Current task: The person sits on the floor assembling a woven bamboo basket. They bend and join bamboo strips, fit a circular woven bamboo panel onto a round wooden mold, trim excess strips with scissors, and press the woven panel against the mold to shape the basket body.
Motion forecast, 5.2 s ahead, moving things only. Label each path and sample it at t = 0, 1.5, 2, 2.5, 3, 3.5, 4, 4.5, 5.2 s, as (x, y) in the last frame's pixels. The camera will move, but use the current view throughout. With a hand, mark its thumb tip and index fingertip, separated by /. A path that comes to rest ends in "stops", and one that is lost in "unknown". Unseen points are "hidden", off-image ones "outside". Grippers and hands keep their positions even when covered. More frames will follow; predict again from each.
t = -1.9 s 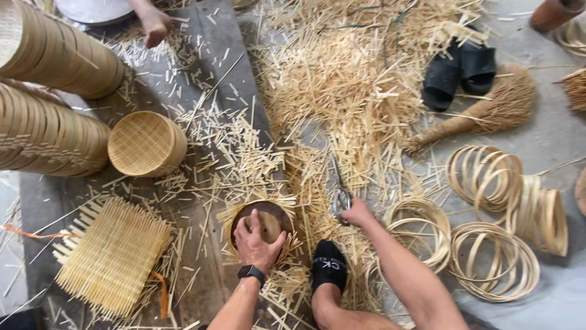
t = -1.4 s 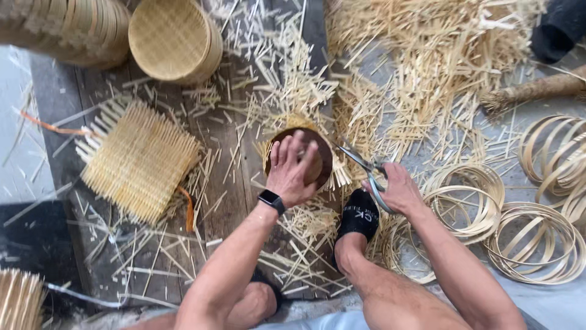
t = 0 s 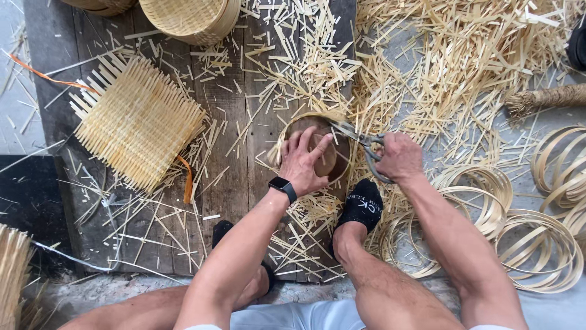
large metal scissors: (363, 141) (363, 142) (359, 142) (364, 146) (357, 142) (401, 126) (406, 123) stops
shallow round woven bamboo basket: (316, 149) (316, 152) (311, 154) (312, 154) (315, 159) (313, 158) (321, 160) (317, 159) (309, 145)
left hand: (325, 182)/(331, 135) (318, 179)/(331, 139) (313, 181)/(326, 140) (327, 173)/(311, 127) (315, 185)/(336, 145) (298, 129)/(289, 122) (318, 123)/(311, 122) (288, 149)/(284, 148) (292, 156)/(288, 145)
right hand: (379, 151)/(390, 145) (372, 152)/(385, 148) (370, 150)/(385, 150) (372, 153)/(386, 148) (367, 154)/(385, 145) (386, 157)/(404, 146) (343, 146)/(347, 149) (346, 157)/(345, 162) (341, 157)/(345, 156)

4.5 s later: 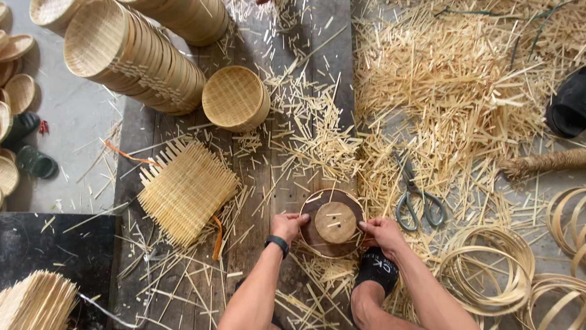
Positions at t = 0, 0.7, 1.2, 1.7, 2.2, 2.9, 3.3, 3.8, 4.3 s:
round dark wooden mold: (332, 222) (328, 208) (356, 215) (373, 233) (364, 222) (328, 208) (327, 204) hidden hidden
shallow round woven bamboo basket: (332, 223) (324, 209) (319, 200) (300, 197) (229, 94) (230, 109) stops
square woven bamboo panel: (188, 192) (188, 192) (188, 192) (188, 192) (188, 192) (186, 185) (178, 183) (323, 208) (321, 215)
left hand: (307, 214)/(304, 215) (310, 220)/(306, 210) (297, 188)/(304, 187) (329, 220)/(327, 205) (236, 121)/(243, 113) (233, 191)/(206, 155) (189, 196)/(191, 188) (322, 246)/(322, 225) (287, 223)/(283, 214)
right hand: (360, 222)/(360, 227) (355, 222)/(359, 221) (372, 218)/(358, 210) (392, 244)/(380, 227) (381, 235)/(380, 232) (345, 228)/(341, 237) (353, 230)/(349, 237) (352, 211)/(357, 201) (359, 222)/(368, 210)

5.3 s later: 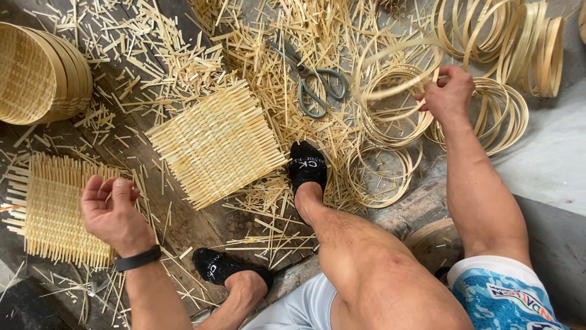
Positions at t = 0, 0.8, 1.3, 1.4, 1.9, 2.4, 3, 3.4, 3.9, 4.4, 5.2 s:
square woven bamboo panel: (218, 143) (218, 143) (218, 143) (218, 143) (218, 143) (218, 143) (218, 143) (218, 143) (218, 143) (218, 143) (208, 128)
thin bamboo ring: (399, 78) (388, 126) (332, 129) (301, 144) (248, 177) (143, 124) (211, 131) (227, 131) (228, 131) (229, 131) (219, 135)
left hand: (119, 178)/(98, 175) (358, 162)/(337, 138) (282, 119)/(287, 101) (260, 122)/(270, 105) (129, 121)/(184, 161) (83, 158)/(108, 159) (157, 138)/(161, 136) (191, 147)/(185, 145) (195, 152)/(191, 151) (196, 151)/(189, 149) (201, 103)/(202, 98)
right hand: (428, 83)/(432, 75) (400, 157)/(425, 142) (363, 140)/(383, 113) (318, 144)/(326, 111) (189, 154)/(173, 154) (191, 73)/(188, 97) (240, 106)/(242, 96) (257, 112)/(255, 105) (256, 108)/(255, 103) (255, 105)/(256, 98) (213, 139)/(195, 118)

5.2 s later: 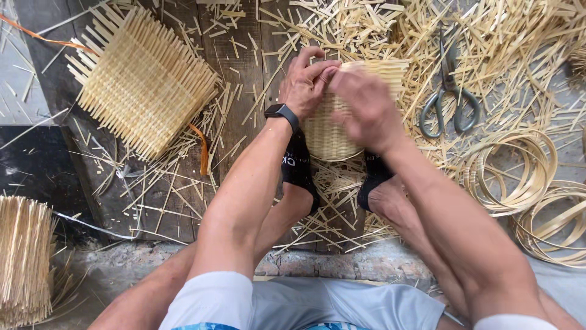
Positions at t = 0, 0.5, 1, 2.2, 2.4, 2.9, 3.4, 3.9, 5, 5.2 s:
large metal scissors: (449, 85) (449, 85) (449, 85) (414, 139) (393, 123) (396, 112) (393, 111) (384, 103) (381, 98) (389, 102)
round dark wooden mold: hidden hidden (334, 104) (334, 116) (340, 119) (336, 123) (331, 121) (335, 122) (331, 122) (329, 117)
square woven bamboo panel: (343, 108) (337, 112) (338, 112) (338, 116) (344, 120) (340, 125) (335, 122) (338, 124) (335, 122) (333, 116)
left hand: (336, 69)/(337, 63) (333, 53)/(330, 67) (322, 148)/(332, 135) (349, 138)/(337, 94) (356, 140)/(347, 98) (341, 150)/(354, 108) (350, 137)/(321, 89) (334, 153)/(351, 100) (324, 158)/(354, 113) (348, 145)/(334, 94)
right hand: (332, 116)/(332, 87) (373, 47)/(362, 57) (442, 121)/(450, 110) (395, 148)/(408, 159) (390, 140)/(418, 132) (412, 116)/(424, 119) (396, 122)/(421, 114) (407, 113)/(418, 113) (396, 113)/(415, 109) (395, 114)/(419, 102)

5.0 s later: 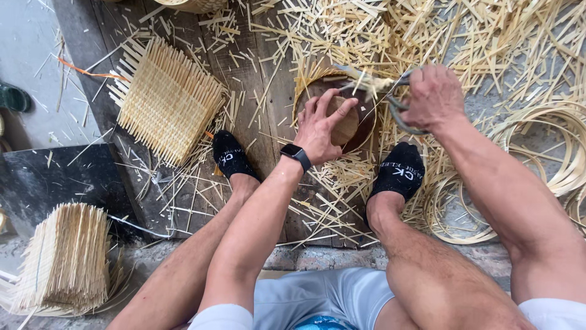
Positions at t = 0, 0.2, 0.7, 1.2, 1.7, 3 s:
large metal scissors: (388, 84) (398, 87) (387, 81) (396, 88) (460, 59) (460, 59)
round dark wooden mold: (336, 114) (332, 109) (338, 113) (334, 115) (340, 121) (349, 114)
square woven bamboo panel: (336, 113) (332, 107) (338, 113) (334, 115) (340, 119) (350, 114)
thin bamboo ring: (336, 114) (332, 109) (338, 113) (334, 115) (340, 119) (350, 114)
left hand: (333, 152)/(357, 102) (356, 135)/(333, 85) (344, 144)/(363, 100) (342, 153)/(356, 106) (336, 75)/(331, 73) (333, 142)/(334, 140)
right hand: (409, 98)/(429, 91) (408, 99)/(433, 83) (413, 90)/(431, 85) (421, 92)/(434, 94) (384, 112)/(393, 102) (379, 134)/(377, 133)

